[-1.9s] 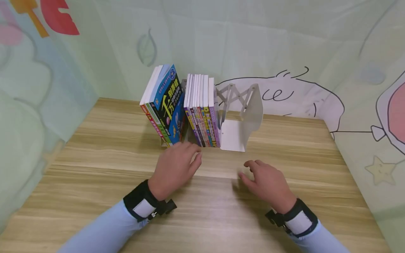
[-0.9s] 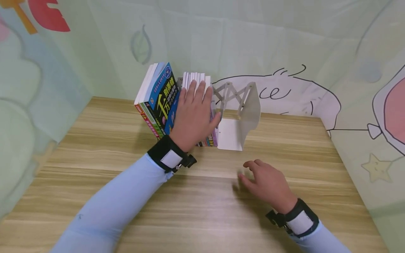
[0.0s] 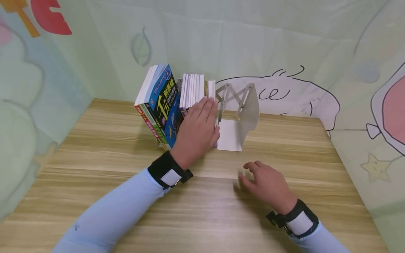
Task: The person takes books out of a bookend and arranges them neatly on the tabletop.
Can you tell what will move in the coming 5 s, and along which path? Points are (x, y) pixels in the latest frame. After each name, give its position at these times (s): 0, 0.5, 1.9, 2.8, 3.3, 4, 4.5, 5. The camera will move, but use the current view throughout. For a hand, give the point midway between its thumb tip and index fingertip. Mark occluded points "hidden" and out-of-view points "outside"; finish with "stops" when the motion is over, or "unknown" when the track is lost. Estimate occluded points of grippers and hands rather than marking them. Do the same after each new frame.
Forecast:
purple and white paperback book: (213, 112) (210, 119) (213, 144) (231, 176) (275, 152) (289, 143) (284, 148) (282, 150)
left hand: (209, 115) (207, 124) (198, 145) (212, 167) (208, 169) (201, 171) stops
right hand: (235, 172) (236, 173) (237, 157) (242, 173) (284, 154) (297, 143) (292, 145) (289, 148)

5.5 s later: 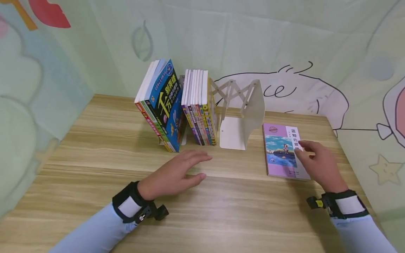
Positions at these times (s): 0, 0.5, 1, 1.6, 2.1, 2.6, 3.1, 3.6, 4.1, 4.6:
left hand: (201, 165) (201, 159) (201, 161) (201, 160) (204, 151) (210, 124) (201, 100) (201, 102) (206, 113) (208, 123)
right hand: (287, 145) (248, 158) (230, 166) (229, 170) (231, 171) (231, 173) (232, 173) (230, 175) stops

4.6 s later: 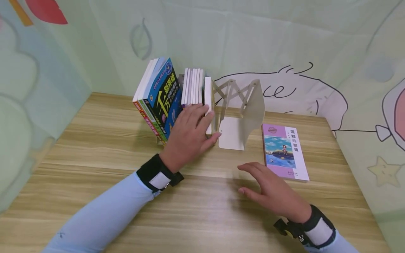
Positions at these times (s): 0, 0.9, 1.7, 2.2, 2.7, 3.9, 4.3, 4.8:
yellow Wimpy Kid book: (210, 112) (209, 113) (209, 115) (205, 125) (208, 140) (228, 174) stops
left hand: (208, 123) (199, 129) (197, 131) (191, 139) (187, 154) (200, 186) stops
right hand: (230, 178) (229, 180) (231, 179) (231, 179) (234, 175) (239, 172) stops

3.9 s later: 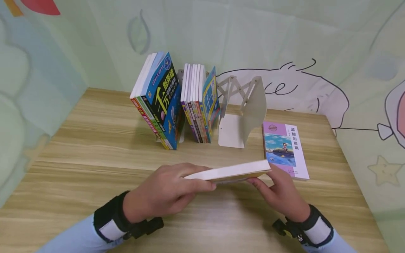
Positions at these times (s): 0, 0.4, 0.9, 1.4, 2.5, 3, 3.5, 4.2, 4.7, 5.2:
yellow Wimpy Kid book: (229, 174) (231, 175) (232, 175) (234, 175) (235, 173) (236, 173) (243, 169) (293, 136) (312, 130) (301, 139)
left hand: (200, 187) (202, 186) (202, 186) (203, 185) (205, 183) (206, 182) (203, 175) stops
right hand: (240, 172) (241, 172) (241, 173) (242, 172) (243, 169) (246, 171) (253, 166) (296, 140) (321, 132) (313, 138)

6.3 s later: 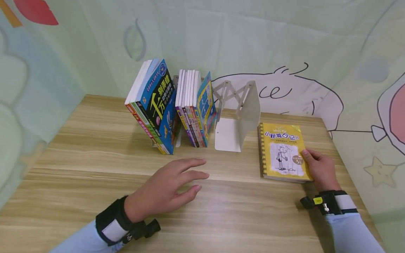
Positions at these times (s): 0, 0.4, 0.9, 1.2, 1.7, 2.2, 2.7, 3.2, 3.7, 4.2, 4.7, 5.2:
left hand: (197, 181) (197, 182) (197, 179) (196, 177) (196, 176) (197, 176) (196, 156) (193, 111) (193, 105) (194, 108) (194, 112) (199, 119)
right hand: (295, 148) (294, 149) (294, 142) (265, 149) (237, 169) (228, 177) (229, 178) (229, 181) stops

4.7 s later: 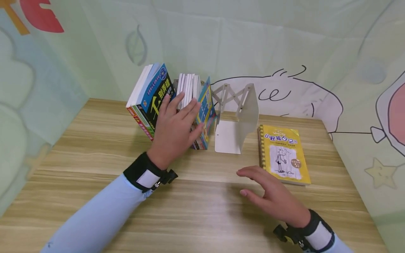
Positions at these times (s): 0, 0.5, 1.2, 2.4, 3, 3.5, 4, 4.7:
light blue and yellow paperback book: (204, 113) (205, 114) (206, 118) (209, 148) (233, 184) (233, 185) (232, 184) (259, 164)
left hand: (194, 114) (198, 121) (195, 133) (183, 155) (202, 193) (202, 193) (201, 190) (198, 176)
right hand: (230, 181) (229, 182) (229, 183) (230, 181) (233, 178) (232, 188) (233, 188) (266, 167)

